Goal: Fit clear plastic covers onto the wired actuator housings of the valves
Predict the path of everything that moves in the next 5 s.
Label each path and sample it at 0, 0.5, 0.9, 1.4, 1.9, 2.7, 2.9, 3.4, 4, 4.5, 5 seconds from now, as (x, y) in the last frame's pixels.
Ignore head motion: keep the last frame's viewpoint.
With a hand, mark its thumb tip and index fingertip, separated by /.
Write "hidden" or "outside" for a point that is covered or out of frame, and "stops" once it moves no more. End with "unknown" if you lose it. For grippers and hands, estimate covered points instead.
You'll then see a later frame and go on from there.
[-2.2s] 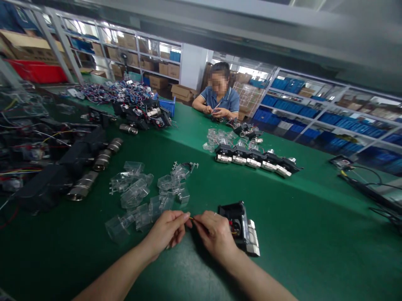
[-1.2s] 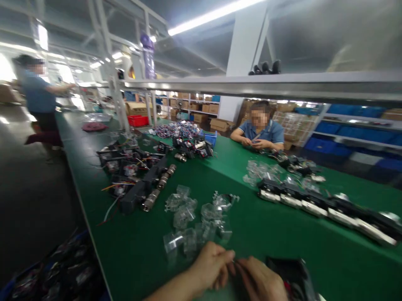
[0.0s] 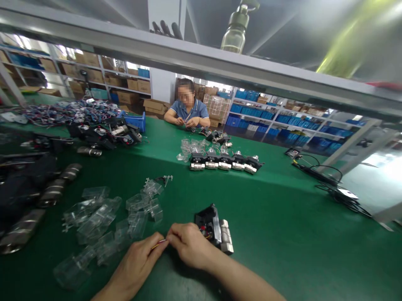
valve with black wired actuator housing: (214, 229) (214, 229) (214, 229) (224, 224) (223, 225) (216, 226) stops
clear plastic cover: hidden hidden hidden (149, 209) (161, 226) (165, 232) (165, 231) (163, 230) (163, 232) (165, 235) (167, 237)
left hand: (168, 242)/(162, 255) (163, 228)/(159, 251) (165, 230)/(162, 251) (155, 216)/(163, 196) (161, 236)/(154, 208) (164, 239)/(165, 218) (163, 238)/(166, 216) (163, 237)/(165, 215) (164, 239)/(164, 215) (163, 241)/(167, 217) (166, 243)/(172, 219)
right hand: (168, 237)/(168, 244) (166, 240)/(164, 245) (169, 240)/(169, 249) (182, 216)/(179, 219) (182, 222)/(179, 226) (172, 244)/(170, 249) (172, 244)/(169, 249) (172, 242)/(171, 249) (173, 242)/(170, 248) (172, 246)/(167, 253) (174, 244)/(171, 250)

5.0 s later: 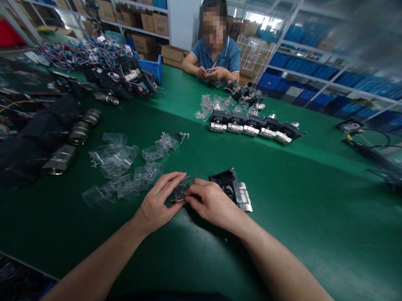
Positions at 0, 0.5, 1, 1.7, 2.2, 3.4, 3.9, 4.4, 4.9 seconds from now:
clear plastic cover: (181, 189) (182, 190) (182, 189) (182, 192) (184, 192) (187, 191) (187, 190) (188, 191) (195, 188)
left hand: (181, 194)/(187, 174) (183, 195)/(186, 175) (183, 195)/(185, 173) (180, 192)/(189, 175) (183, 195)/(193, 177) (189, 197)/(192, 175) (188, 195)/(190, 175) (190, 197)/(193, 175) (192, 200)/(184, 172)
right hand: (188, 196)/(185, 200) (189, 194)/(189, 198) (189, 192)/(189, 196) (191, 197)/(189, 201) (194, 201)/(190, 204) (198, 193)/(196, 198) (197, 192)/(193, 196) (197, 195)/(195, 195) (194, 200)/(190, 170)

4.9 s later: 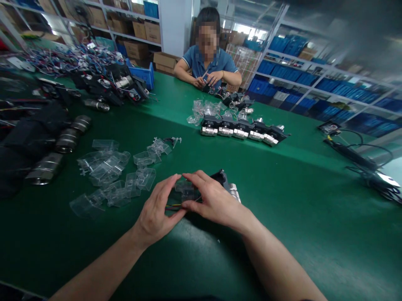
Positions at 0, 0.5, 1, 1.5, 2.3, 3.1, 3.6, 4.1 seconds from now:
valve with black wired actuator housing: (225, 186) (215, 192) (213, 198) (210, 200) (222, 192) (189, 143) (176, 121) (184, 113)
clear plastic cover: (186, 191) (201, 186) (211, 189) (211, 195) (221, 189) (193, 139) (186, 117) (191, 115)
left hand: (183, 203)/(175, 175) (182, 198)/(179, 212) (181, 202)/(174, 214) (181, 205)/(172, 219) (179, 198)/(178, 207) (173, 199)/(180, 200) unknown
right hand: (185, 203)/(181, 174) (205, 197)/(193, 179) (209, 199)/(204, 181) (214, 203)/(205, 191) (224, 205)/(219, 180) (186, 145)/(196, 132) (179, 115)/(190, 111) (161, 143)/(166, 131)

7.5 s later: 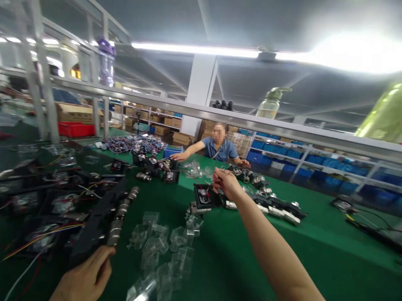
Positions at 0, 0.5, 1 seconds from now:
valve with black wired actuator housing: (203, 199) outside outside
right hand: (212, 166)/(217, 178) (267, 243)/(280, 263) (238, 265)/(234, 260)

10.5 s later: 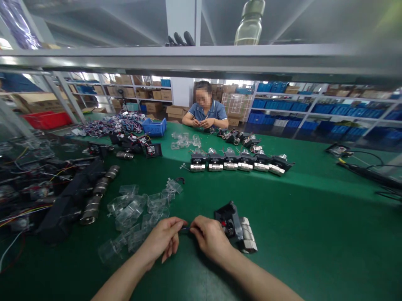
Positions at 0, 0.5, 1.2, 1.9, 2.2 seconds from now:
clear plastic cover: (174, 187) (174, 188) (165, 239) (172, 227) (178, 225)
left hand: (185, 218)/(186, 224) (181, 189)/(176, 178) (168, 246)/(165, 224) (173, 234)/(173, 214) (179, 232)/(180, 211)

